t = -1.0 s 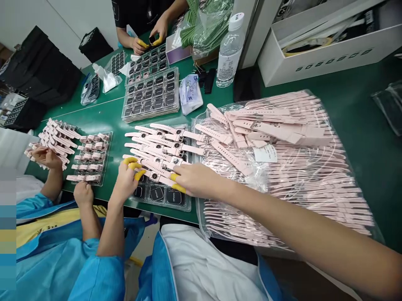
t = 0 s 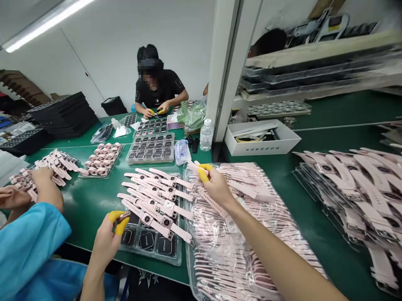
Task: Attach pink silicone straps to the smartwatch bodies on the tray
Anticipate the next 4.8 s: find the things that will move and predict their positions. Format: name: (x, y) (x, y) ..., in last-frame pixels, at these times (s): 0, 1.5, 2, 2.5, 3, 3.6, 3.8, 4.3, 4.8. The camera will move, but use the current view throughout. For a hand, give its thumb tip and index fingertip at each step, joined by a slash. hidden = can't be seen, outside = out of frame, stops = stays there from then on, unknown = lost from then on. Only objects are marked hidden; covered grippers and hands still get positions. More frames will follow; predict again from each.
pink smartwatch: (124, 217) (182, 182) (185, 187) (177, 180) (179, 179) (182, 184) (183, 182) (186, 180) (179, 176)
pink silicone strap: (197, 170) (189, 189) (192, 194) (190, 196) (187, 187) (189, 192) (189, 194) (187, 188) (181, 181)
left hand: (123, 222)/(124, 215) (182, 187)/(190, 178) (185, 191)/(191, 187) (183, 183)/(182, 178) (178, 181)/(181, 172) (181, 187)/(189, 176) (182, 185)/(190, 176) (185, 184)/(192, 176) (180, 177)/(182, 166)
right hand: (198, 171)/(197, 173) (183, 181)/(191, 191) (183, 182)/(191, 194) (182, 180)/(187, 191) (181, 182)/(187, 190) (182, 181)/(189, 190) (184, 182)/(190, 188) (188, 183)/(192, 185) (186, 182)/(190, 183)

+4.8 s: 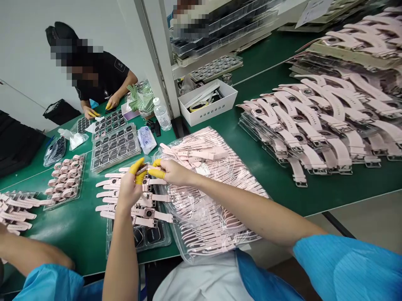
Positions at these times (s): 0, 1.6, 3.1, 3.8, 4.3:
pink smartwatch: (144, 171) (115, 228) stops
pink smartwatch: hidden (135, 243) (151, 179) stops
pink silicone strap: (150, 174) (100, 227) stops
left hand: (143, 172)/(143, 160) (135, 242)/(138, 238) (151, 183)/(156, 169) (152, 180)/(154, 167) (152, 180)/(157, 170)

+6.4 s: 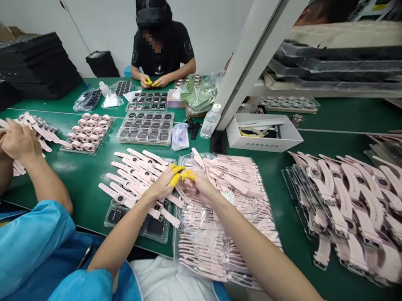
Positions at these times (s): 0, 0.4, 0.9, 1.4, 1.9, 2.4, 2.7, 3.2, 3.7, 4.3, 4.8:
pink smartwatch: (180, 174) (180, 175) (165, 170) (154, 229) stops
pink smartwatch: hidden hidden hidden hidden hidden (134, 225) (134, 222) (157, 182) (172, 167) (180, 176) (179, 172)
pink silicone strap: (185, 186) (186, 187) (142, 163) (134, 227) stops
pink silicone strap: hidden hidden hidden hidden hidden hidden (208, 166) (203, 161) (181, 177) (184, 185) (184, 182)
left hand: (179, 176)/(186, 168) (181, 179)/(187, 171) (153, 173)/(160, 164) (142, 221)/(147, 223) (135, 224)/(135, 223) (132, 223)/(133, 222) (126, 224)/(133, 223) (161, 184)/(164, 182) (176, 164)/(174, 161) (177, 180)/(189, 169) (179, 175)/(187, 166)
right hand: (182, 175)/(185, 178) (182, 177)/(185, 179) (179, 182)/(182, 188) (179, 253)/(174, 254) (178, 266)/(168, 255) (207, 162)/(210, 151) (203, 166)/(201, 162) (205, 160)/(201, 155) (178, 178)/(185, 175) (181, 178)/(185, 188) (182, 172)/(187, 180)

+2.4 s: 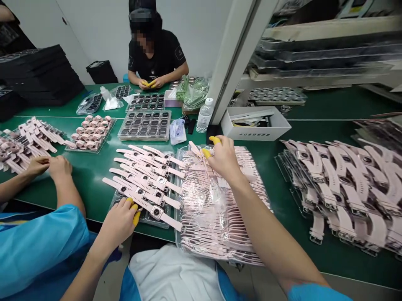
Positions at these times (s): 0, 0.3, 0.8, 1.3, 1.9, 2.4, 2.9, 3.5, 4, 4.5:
pink smartwatch: (136, 213) (137, 210) (156, 166) (171, 155) (178, 164) (177, 160) (180, 163) (180, 163) (177, 157) (160, 149)
pink silicone strap: hidden (204, 155) (197, 146) (174, 161) (176, 170) (176, 165) (182, 165) (181, 165) (184, 166) (184, 162)
left hand: (135, 211)/(136, 211) (129, 212)/(136, 212) (160, 167)/(163, 166) (174, 154)/(172, 152) (175, 168)/(186, 158) (177, 163)/(185, 155) (178, 167)/(184, 161) (178, 165)/(183, 161) (181, 161)/(182, 154) (161, 145)/(160, 143)
right hand: (203, 149)/(205, 140) (200, 155)/(198, 153) (200, 145)/(196, 142) (175, 162)/(182, 162) (178, 164)/(183, 175) (179, 158)/(184, 166) (181, 159)/(188, 166) (181, 159)/(186, 167) (183, 154)/(186, 163) (179, 159)/(184, 164)

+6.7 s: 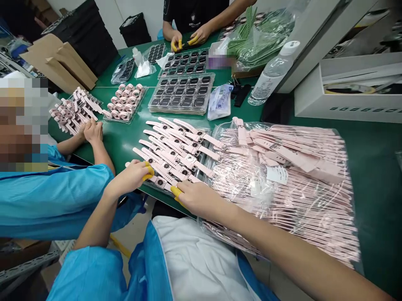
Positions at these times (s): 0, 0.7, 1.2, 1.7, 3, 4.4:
pink smartwatch: hidden (144, 178) (144, 175) (134, 95) (212, 139) (207, 132)
pink silicone strap: hidden (253, 134) (264, 108) (232, 149) (218, 146) (213, 153)
left hand: (148, 174)/(151, 179) (145, 178)/(142, 176) (142, 175)/(143, 177) (151, 99)/(146, 97) (208, 142)/(220, 135) (206, 135)/(210, 126)
right hand: (178, 197)/(178, 197) (238, 141)/(245, 136) (283, 111)/(287, 106) (232, 125)/(225, 138) (215, 134)/(218, 145) (211, 137)/(216, 146)

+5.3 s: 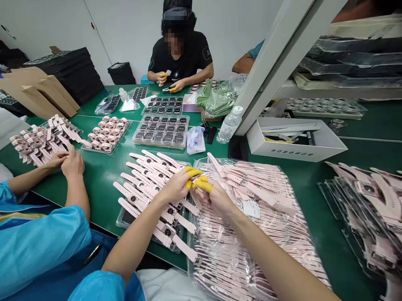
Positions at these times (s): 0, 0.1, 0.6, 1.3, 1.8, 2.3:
pink smartwatch: (194, 178) (194, 178) (197, 178) (186, 171) (128, 200) (125, 216)
pink silicone strap: (199, 191) (198, 192) (202, 189) (169, 162) (106, 195) (104, 200)
left hand: (189, 182)/(204, 173) (190, 181)/(204, 173) (195, 181)/(206, 173) (183, 173)/(190, 163) (126, 203)/(134, 203) (118, 208)/(121, 204)
right hand: (194, 180)/(200, 188) (195, 179)/(200, 187) (197, 178)/(203, 185) (195, 180)/(199, 187) (178, 211)/(175, 207) (182, 207)/(178, 203)

